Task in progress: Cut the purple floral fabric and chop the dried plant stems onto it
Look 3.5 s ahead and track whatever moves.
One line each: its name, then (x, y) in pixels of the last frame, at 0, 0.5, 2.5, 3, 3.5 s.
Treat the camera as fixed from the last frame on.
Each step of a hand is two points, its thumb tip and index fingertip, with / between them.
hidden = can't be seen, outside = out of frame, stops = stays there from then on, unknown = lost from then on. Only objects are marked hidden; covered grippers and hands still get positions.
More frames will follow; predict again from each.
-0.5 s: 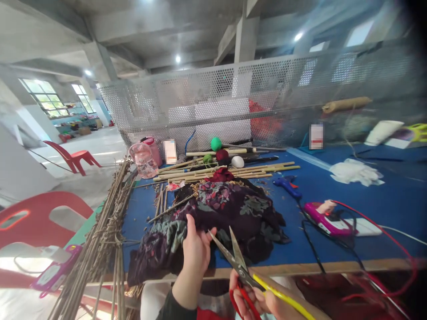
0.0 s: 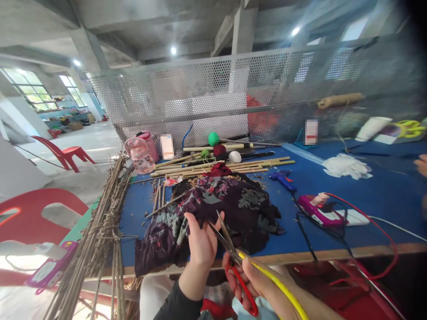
scissors with red and yellow handles: (239, 261) (238, 247) (247, 207) (271, 215) hidden
purple floral fabric: (210, 216) (207, 218) (205, 214) (211, 213) (226, 210)
left hand: (184, 213)/(202, 199) (202, 220)/(218, 218) (139, 224)/(145, 207) (157, 179)/(165, 179) (179, 172)/(179, 171)
right hand: (244, 258)/(232, 283) (238, 238)/(218, 264) (241, 197)/(236, 209) (276, 219)/(265, 209) unknown

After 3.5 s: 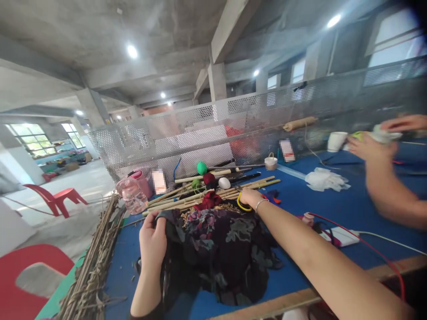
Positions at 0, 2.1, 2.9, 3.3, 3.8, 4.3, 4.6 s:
purple floral fabric: (213, 249) (167, 182) (211, 198) (202, 221) (197, 217) (199, 199) (226, 223)
left hand: (164, 214)/(165, 211) (57, 177)/(52, 172) (110, 235)/(119, 230) (145, 304)/(152, 285) (169, 216)/(167, 214) (136, 222)/(132, 223) (209, 244)/(197, 203)

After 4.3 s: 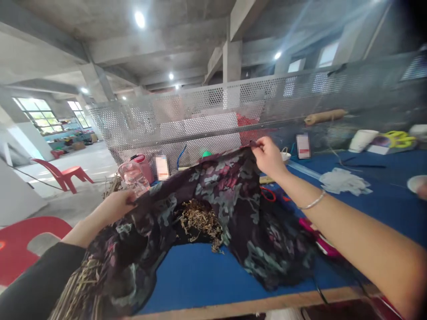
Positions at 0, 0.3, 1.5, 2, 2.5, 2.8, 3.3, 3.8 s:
scissors with red and yellow handles: (268, 194) (268, 194) (268, 194) (268, 194) (256, 192) (250, 191) (252, 180) (246, 186)
purple floral fabric: (204, 191) (233, 221) (181, 133) (192, 147) (219, 228) (224, 230) (201, 240) (200, 237)
left hand: (136, 208)/(132, 208) (212, 240)/(202, 195) (62, 113)/(57, 122) (182, 52)/(198, 64) (175, 232)/(180, 229) (178, 269)/(179, 255) (167, 280)/(164, 261) (150, 233)/(155, 226)
right hand: (253, 148)/(252, 148) (257, 159)/(252, 159) (308, 59)/(313, 72) (211, 94)/(217, 98) (246, 184)/(249, 183) (252, 187)/(255, 185) (249, 185)/(264, 174) (221, 189)/(225, 180)

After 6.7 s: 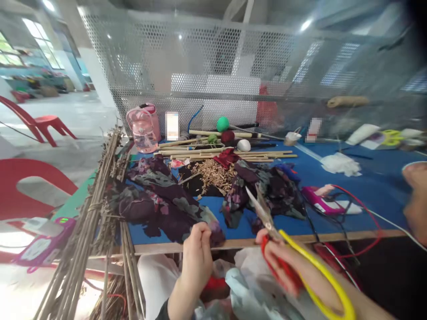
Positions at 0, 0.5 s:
scissors with red and yellow handles: (280, 240) (296, 213)
purple floral fabric: (163, 206) (182, 180)
left hand: (203, 231)/(209, 235) (216, 128)/(212, 135)
right hand: (265, 240)/(259, 241) (260, 174)/(260, 162)

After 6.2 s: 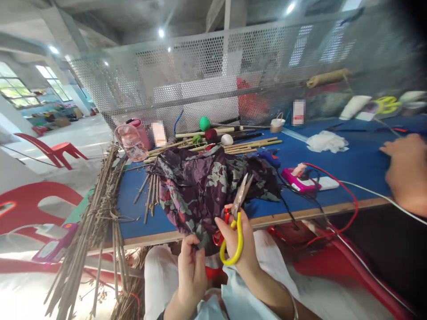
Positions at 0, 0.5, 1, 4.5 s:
scissors with red and yellow handles: (234, 222) (251, 228) (261, 226) (224, 224)
purple floral fabric: (197, 191) (197, 198) (202, 199) (200, 196)
left hand: (199, 246)/(199, 244) (186, 253)/(183, 250) (210, 237)/(222, 256) (215, 254)/(221, 251)
right hand: (217, 217)/(226, 211) (232, 221)/(244, 214) (240, 222)/(250, 214) (220, 207)/(214, 227)

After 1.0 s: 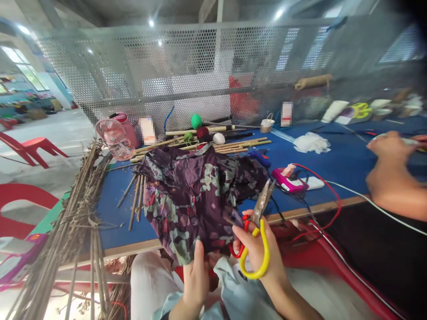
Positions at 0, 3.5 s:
scissors with red and yellow handles: (255, 229) (217, 229)
left hand: (202, 242)/(214, 262) (207, 259)/(213, 254)
right hand: (234, 226)/(243, 217) (213, 210)/(206, 232)

